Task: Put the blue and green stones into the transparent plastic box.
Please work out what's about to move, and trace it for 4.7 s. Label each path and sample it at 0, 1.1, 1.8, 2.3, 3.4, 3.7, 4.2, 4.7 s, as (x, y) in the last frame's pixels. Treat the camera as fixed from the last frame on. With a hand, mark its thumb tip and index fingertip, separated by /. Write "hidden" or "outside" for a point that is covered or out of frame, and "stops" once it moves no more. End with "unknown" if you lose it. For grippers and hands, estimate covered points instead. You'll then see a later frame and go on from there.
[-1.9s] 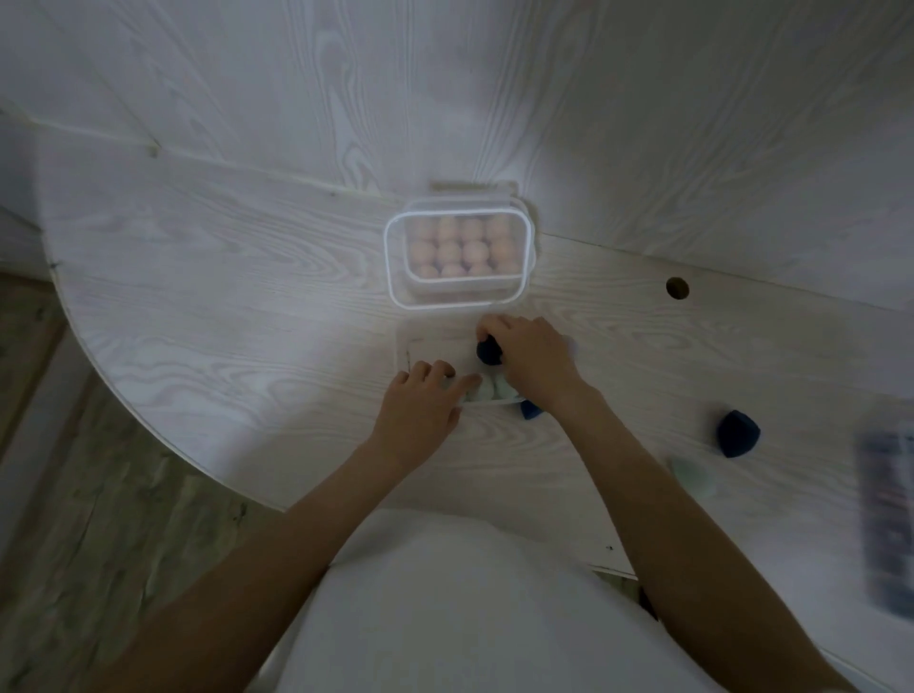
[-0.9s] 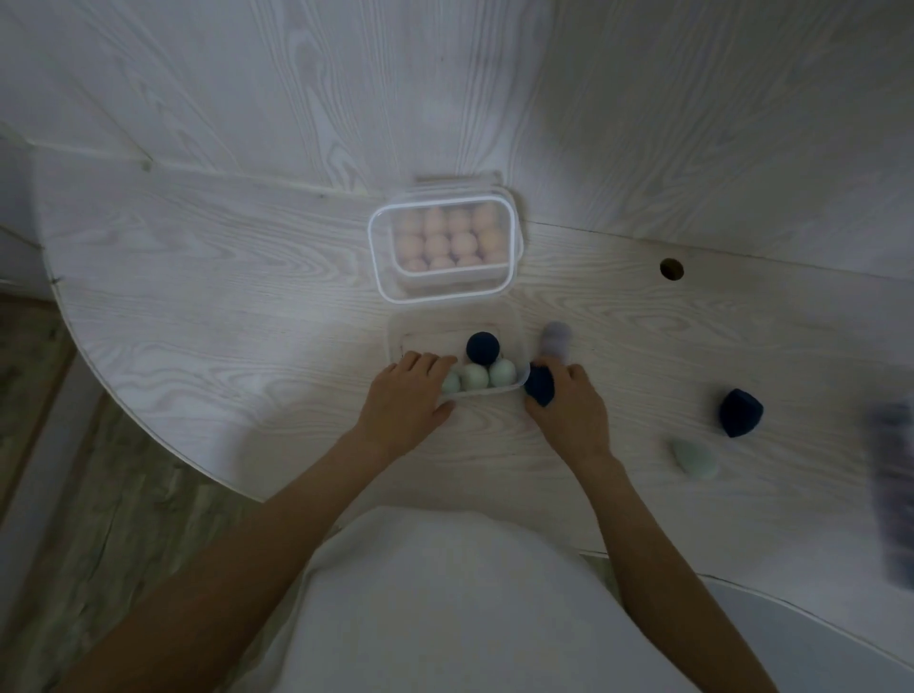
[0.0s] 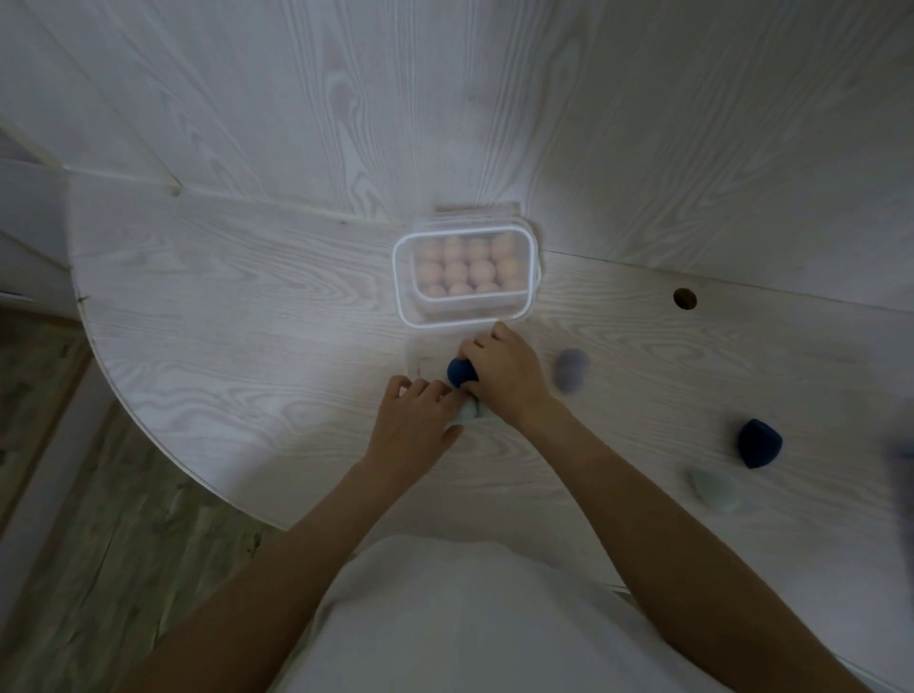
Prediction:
dark blue egg-shaped sponge: (461, 372) (479, 384) stops
dark blue egg-shaped sponge: (758, 443) (758, 443) (604, 393) (436, 364) (452, 385) stops
pale green egg-shaped sponge: (714, 489) (714, 489) (483, 432) (381, 395) (443, 363) (453, 356) (453, 357) hidden
left hand: (450, 433)/(453, 402) (703, 493)/(735, 460) (498, 443)/(489, 407) (385, 409)/(381, 368) (425, 374)/(444, 348) (449, 356)/(450, 350) (444, 382)/(437, 373) (437, 398)/(440, 396)
right hand: (471, 383)/(474, 365) (814, 501)/(803, 464) (616, 392)/(612, 363) (435, 378)/(453, 359) (449, 394)/(461, 390) (453, 400)/(461, 394) (466, 365)/(473, 349) (471, 364)/(461, 335)

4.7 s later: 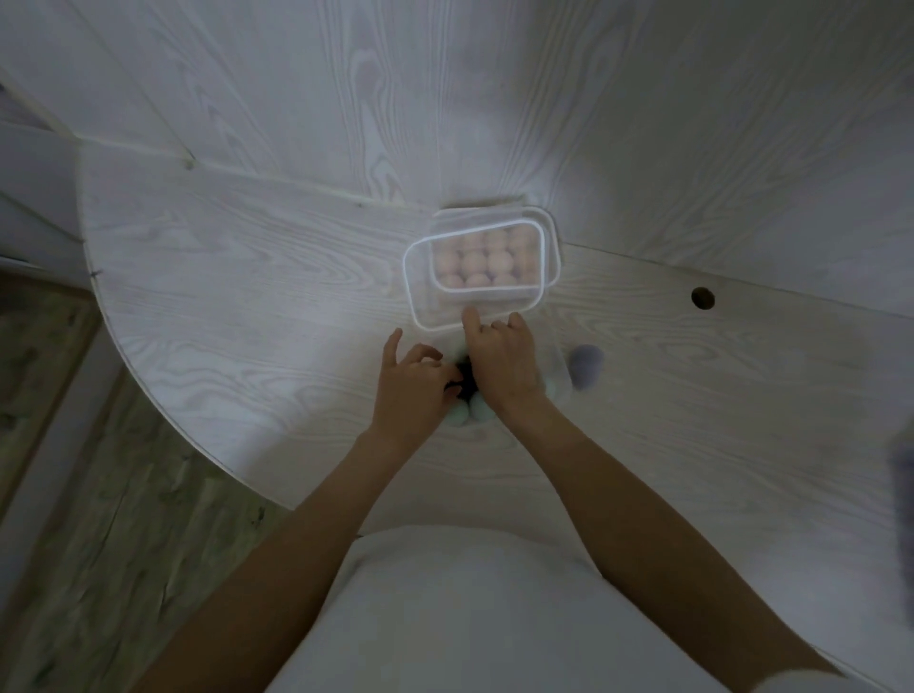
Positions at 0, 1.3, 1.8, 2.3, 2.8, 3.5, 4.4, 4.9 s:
dark blue egg-shaped sponge: (523, 369) (523, 369) (523, 369) (523, 369) (523, 369) (523, 369) (545, 251) (544, 242)
dark blue egg-shaped sponge: (495, 379) (495, 379) (495, 379) (495, 379) (495, 379) (495, 379) (514, 251) (514, 239)
dark blue egg-shaped sponge: (463, 379) (462, 381) (462, 381) (462, 381) (462, 381) (462, 381) (472, 249) (478, 240)
pale green egg-shaped sponge: hidden (469, 356) (469, 356) (469, 356) (469, 356) (469, 356) (485, 218) (488, 210)
lavender egg-shaped sponge: (584, 366) (601, 357) (501, 356) (497, 347) (502, 350) (502, 350) (534, 221) (528, 212)
clear plastic box with white-rimmed lid: (493, 369) (493, 369) (493, 369) (493, 369) (494, 375) (500, 379) (519, 240) (519, 232)
clear box of pink sponges: (490, 256) (490, 256) (490, 256) (490, 256) (490, 256) (490, 256) (500, 281) (506, 295)
left hand: (452, 390)/(454, 388) (494, 399)/(481, 364) (491, 430)/(485, 364) (492, 433)/(485, 367) (410, 272)/(405, 263) (484, 421)/(430, 356) (459, 256)/(442, 225) (467, 243)/(454, 221)
right hand: (487, 357)/(478, 328) (588, 372)/(604, 351) (510, 360)/(505, 367) (497, 338)/(507, 349) (530, 254)/(561, 223) (523, 428)/(556, 358) (584, 270)/(592, 244) (577, 255)/(591, 225)

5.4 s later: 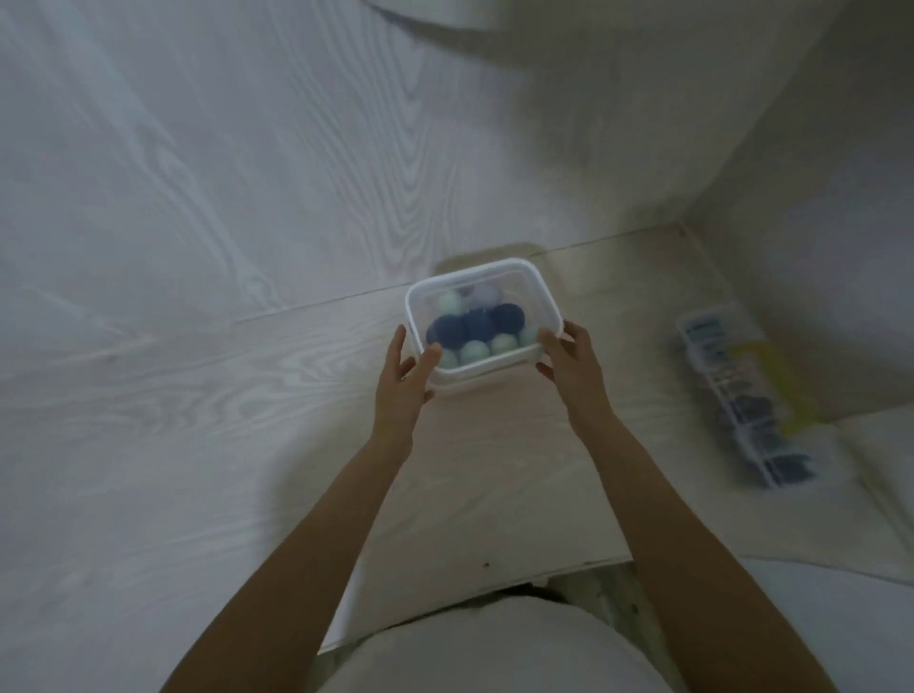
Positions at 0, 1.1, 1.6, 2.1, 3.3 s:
dark blue egg-shaped sponge: (506, 319) (718, 207) stops
dark blue egg-shaped sponge: (477, 326) (694, 213) stops
dark blue egg-shaped sponge: (447, 333) (672, 215) stops
pale green egg-shaped sponge: (450, 304) (668, 194) stops
lavender egg-shaped sponge: (484, 294) (698, 187) stops
clear plastic box with white-rimmed lid: (483, 319) (704, 204) stops
clear box of pink sponges: (488, 379) (685, 258) stops
clear organizer case with yellow handle: (753, 400) (753, 400) (753, 400) (646, 376) (539, 259)
left hand: (436, 345)/(406, 325) (670, 214)/(642, 217) (687, 276)/(649, 263) (619, 350)/(602, 345) (492, 284)/(482, 280)
right hand: (542, 331)/(555, 323) (737, 222)/(725, 226) (786, 284)/(774, 274) (691, 450)/(699, 366) (581, 275)/(567, 231)

